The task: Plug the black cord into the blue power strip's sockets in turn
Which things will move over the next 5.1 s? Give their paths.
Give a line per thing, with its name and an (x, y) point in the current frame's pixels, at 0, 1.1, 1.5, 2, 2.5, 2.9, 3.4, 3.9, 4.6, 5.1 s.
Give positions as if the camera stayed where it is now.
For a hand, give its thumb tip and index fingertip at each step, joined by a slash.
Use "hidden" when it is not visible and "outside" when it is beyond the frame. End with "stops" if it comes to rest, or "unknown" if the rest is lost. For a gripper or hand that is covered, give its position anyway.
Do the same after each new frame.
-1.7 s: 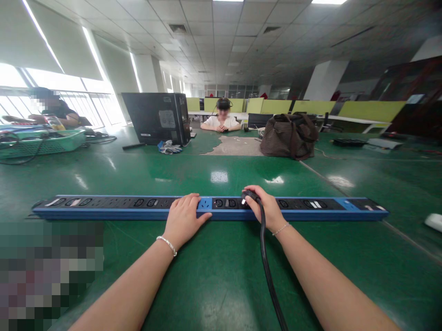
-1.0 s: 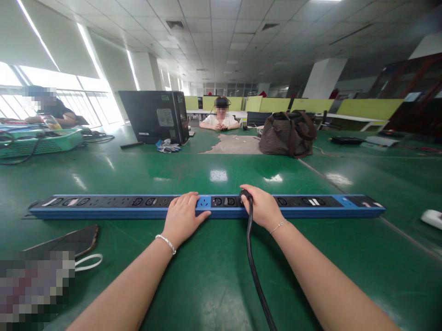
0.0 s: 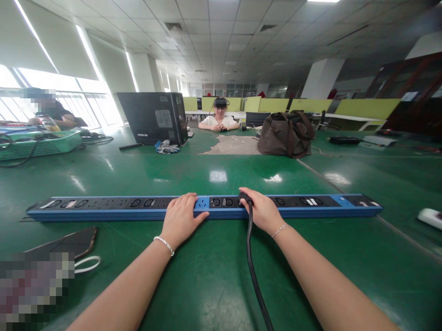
black power cord with plug: (249, 250) (250, 251) (249, 251) (250, 251) (248, 253) (249, 254) (250, 253) (249, 253) (326, 254) (328, 257)
right hand: (243, 199)/(239, 190) (240, 200)/(237, 195) (240, 201)/(237, 197) (241, 202)/(238, 195) (241, 200)/(237, 196) (241, 201)/(242, 192) (241, 199)/(239, 195) (240, 200)/(237, 196) (297, 191)/(291, 189) (297, 194)/(292, 190)

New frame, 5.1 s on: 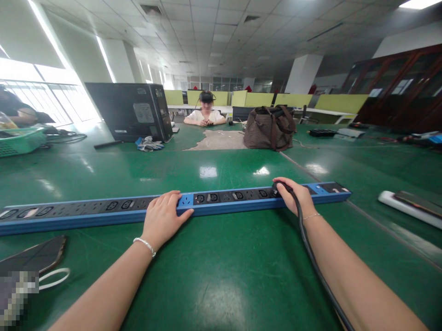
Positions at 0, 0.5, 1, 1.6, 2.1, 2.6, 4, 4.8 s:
black power cord with plug: (305, 241) (299, 245) (296, 246) (297, 248) (315, 240) hidden (345, 244) (339, 240)
right hand: (279, 185)/(274, 181) (275, 192)/(270, 185) (275, 193)/(271, 186) (275, 192)/(271, 184) (285, 184)/(279, 182) unknown

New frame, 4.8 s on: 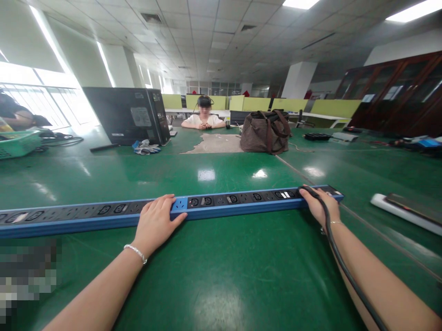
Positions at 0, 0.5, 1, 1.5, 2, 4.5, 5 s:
black power cord with plug: (332, 243) (332, 243) (332, 244) (350, 246) (346, 247) (361, 246) (341, 245)
right hand: (301, 190)/(301, 187) (302, 192)/(303, 187) (303, 191)/(303, 188) (321, 189)/(319, 186) (313, 190)/(313, 187) (322, 187)/(320, 186) (309, 187)/(309, 182)

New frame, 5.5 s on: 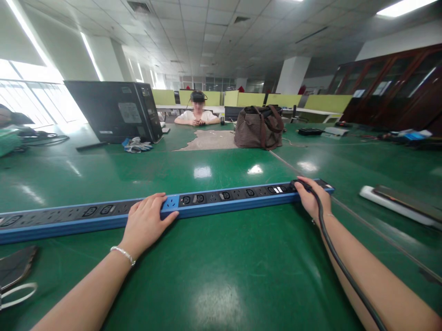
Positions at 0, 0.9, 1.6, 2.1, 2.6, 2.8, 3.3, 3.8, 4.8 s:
black power cord with plug: (327, 238) (323, 241) (324, 239) (317, 237) (295, 243) (290, 243) (287, 243) (288, 244) (252, 245)
right hand: (297, 183)/(297, 178) (296, 187)/(295, 181) (296, 185)/(295, 183) (282, 179)/(278, 178) (264, 186)/(263, 180) (262, 188)/(260, 182) (263, 189)/(261, 183) (263, 190)/(263, 182) (224, 191)/(220, 182)

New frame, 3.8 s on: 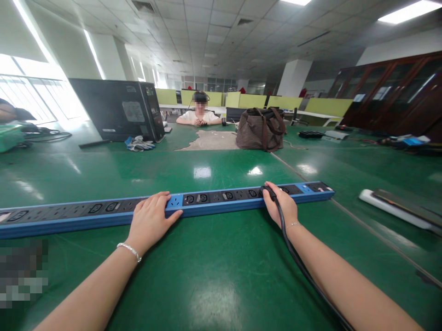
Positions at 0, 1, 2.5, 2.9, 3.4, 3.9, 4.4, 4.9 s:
black power cord with plug: (289, 245) (255, 245) (228, 249) (227, 250) (227, 252) (228, 251) (248, 241) (198, 256)
right hand: (266, 191)/(265, 184) (227, 191)/(224, 182) (215, 195)/(215, 190) (214, 199)/(215, 189) (215, 199)/(215, 188) (215, 199)/(215, 190) (228, 183)/(229, 177) (180, 202)/(180, 193)

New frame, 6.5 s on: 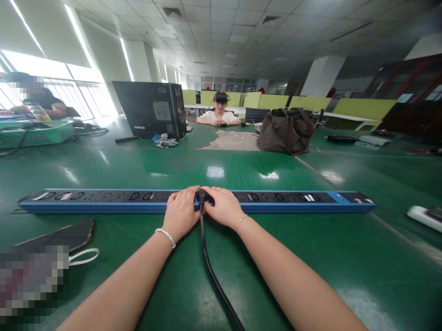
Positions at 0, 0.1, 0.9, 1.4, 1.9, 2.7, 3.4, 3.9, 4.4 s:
black power cord with plug: (204, 252) (205, 253) (204, 256) (199, 252) (124, 252) (132, 257) (140, 262) stops
left hand: (201, 204)/(201, 188) (205, 205)/(207, 188) (205, 200)/(209, 190) (201, 194)/(204, 183) (156, 187)/(158, 179) (161, 196)/(164, 185) (164, 200)/(165, 189) stops
right hand: (205, 202)/(199, 189) (210, 200)/(203, 186) (243, 203)/(238, 195) stops

